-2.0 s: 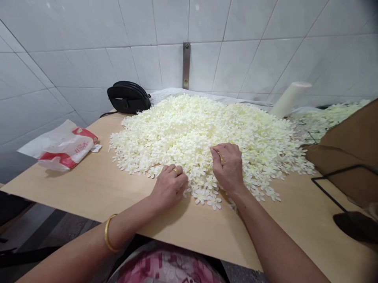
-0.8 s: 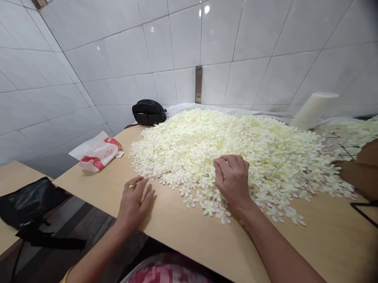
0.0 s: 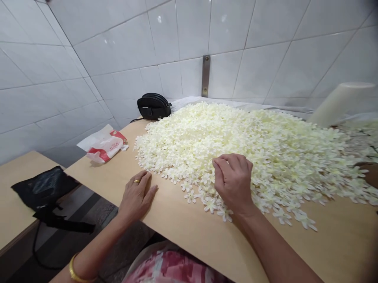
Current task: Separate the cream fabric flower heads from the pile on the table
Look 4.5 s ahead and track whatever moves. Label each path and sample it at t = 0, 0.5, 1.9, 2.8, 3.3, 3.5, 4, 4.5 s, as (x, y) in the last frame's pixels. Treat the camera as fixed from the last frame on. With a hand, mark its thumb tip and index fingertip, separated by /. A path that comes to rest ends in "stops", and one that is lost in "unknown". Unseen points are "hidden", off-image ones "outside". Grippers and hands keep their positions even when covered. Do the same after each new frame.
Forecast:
left hand: (155, 185)/(152, 175) (159, 196)/(164, 192) (194, 167)/(193, 173) (199, 180)/(200, 183) (193, 169)/(194, 173) (187, 158)/(189, 161) (181, 149)/(183, 151) (175, 143)/(179, 141)
right hand: (216, 164)/(211, 163) (232, 155)/(228, 156) (208, 159)/(207, 167) (229, 211)/(226, 207) (218, 176)/(216, 178) (207, 150)/(206, 151) (205, 147)/(201, 145) (229, 156)/(227, 157)

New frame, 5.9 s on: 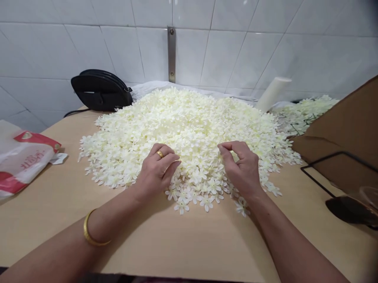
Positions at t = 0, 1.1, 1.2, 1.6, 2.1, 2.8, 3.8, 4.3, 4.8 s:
cream fabric flower head: hidden hidden hidden hidden hidden hidden (173, 189) (181, 166) (183, 166)
left hand: (178, 163)/(182, 163) (183, 171)/(190, 166) (183, 171)/(190, 166) (180, 167)/(185, 162) (172, 158)/(173, 154) (183, 168)/(185, 171) (166, 151)/(166, 154) (182, 166)/(181, 172) (183, 168)/(185, 175)
right hand: (222, 149)/(218, 152) (220, 146)/(217, 150) (218, 144)/(214, 148) (224, 146)/(219, 142) (178, 187)/(177, 190) (191, 168)/(187, 175) (177, 190)/(173, 195) (189, 170)/(182, 170) (189, 165)/(185, 170)

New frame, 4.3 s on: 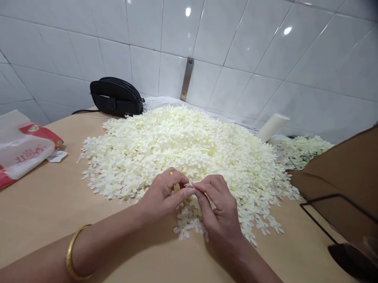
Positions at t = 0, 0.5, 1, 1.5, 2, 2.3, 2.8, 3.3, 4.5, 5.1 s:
left hand: (191, 186)/(189, 192) (192, 188)/(192, 196) (194, 190)/(194, 198) (187, 183)/(188, 192) (165, 159)/(167, 166) (164, 158)/(163, 158) (163, 158)/(163, 157) (162, 159)/(164, 160) (160, 155)/(161, 158) (164, 158)/(166, 160)
right hand: (198, 191)/(190, 191) (200, 187)/(194, 191) (199, 188)/(201, 199) (198, 189)/(198, 197) (207, 167)/(206, 176) (201, 156)/(200, 152) (161, 207)/(159, 212) (161, 197)/(156, 203) (155, 199)/(153, 205) (173, 209)/(164, 212)

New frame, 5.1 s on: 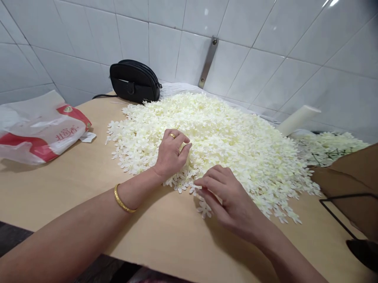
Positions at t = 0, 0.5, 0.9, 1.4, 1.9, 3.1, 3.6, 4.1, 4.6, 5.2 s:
left hand: (189, 143)/(191, 145) (192, 143)/(192, 144) (208, 156)/(210, 156) (216, 169)/(218, 172) (213, 166)/(214, 169) (176, 164)/(178, 171) (122, 158)/(124, 157) (158, 169)/(158, 163) (160, 164)/(159, 168) (182, 161)/(181, 165)
right hand: (203, 189)/(195, 192) (202, 259)/(199, 275) (292, 242)/(277, 235) (250, 236)/(237, 222) (236, 223)/(228, 228) unknown

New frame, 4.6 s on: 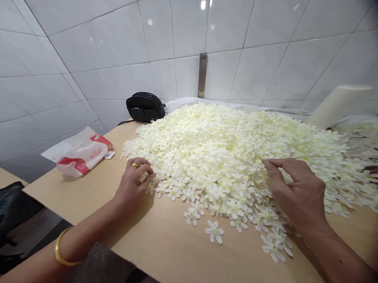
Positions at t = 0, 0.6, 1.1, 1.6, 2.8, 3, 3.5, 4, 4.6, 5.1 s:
left hand: (152, 173)/(152, 176) (171, 170)/(171, 174) (170, 179)/(172, 184) (165, 169)/(168, 172) (200, 162)/(192, 140) (199, 165)/(191, 142) (184, 168)/(186, 163) (184, 174)/(171, 180) (172, 185)/(177, 165) (223, 262)/(244, 244)
right hand: (268, 166)/(264, 167) (316, 158)/(312, 153) (297, 159)/(296, 156) (293, 159)/(289, 160) (242, 154)/(259, 146) (242, 155)/(259, 147) (276, 192)/(290, 167) (242, 216)/(242, 191) (274, 212)/(283, 193) (271, 172)/(264, 164)

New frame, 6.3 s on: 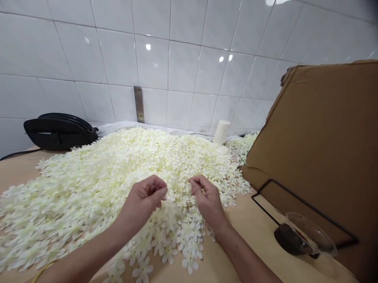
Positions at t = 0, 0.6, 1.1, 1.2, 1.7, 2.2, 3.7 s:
left hand: (169, 188)/(166, 192) (193, 161)/(195, 162) (194, 160)/(196, 163) (193, 160)/(197, 162) (171, 162)/(171, 171) (183, 164)/(180, 172) (180, 167)/(177, 173)
right hand: (192, 181)/(190, 188) (213, 173)/(210, 176) (213, 173)/(209, 177) (213, 174)/(209, 177) (209, 174)/(207, 179) (208, 175)/(205, 180) (211, 174)/(208, 180)

